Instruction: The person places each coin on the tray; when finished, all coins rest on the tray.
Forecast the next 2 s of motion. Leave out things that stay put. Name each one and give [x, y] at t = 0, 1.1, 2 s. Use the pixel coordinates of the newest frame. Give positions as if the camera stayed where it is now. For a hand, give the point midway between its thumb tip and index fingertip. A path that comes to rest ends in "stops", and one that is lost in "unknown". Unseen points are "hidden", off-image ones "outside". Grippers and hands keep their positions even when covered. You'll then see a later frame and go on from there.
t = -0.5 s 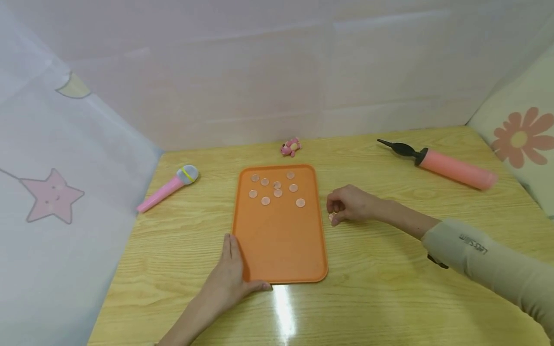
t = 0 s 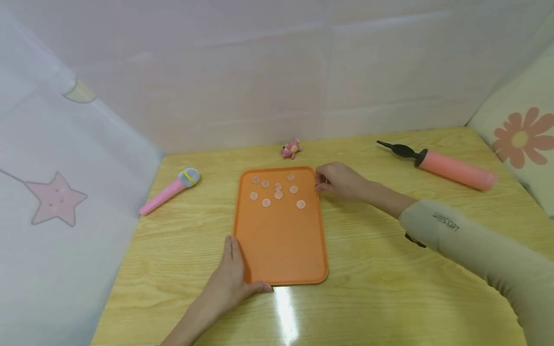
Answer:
right hand: [310, 190] [298, 211] [321, 241]

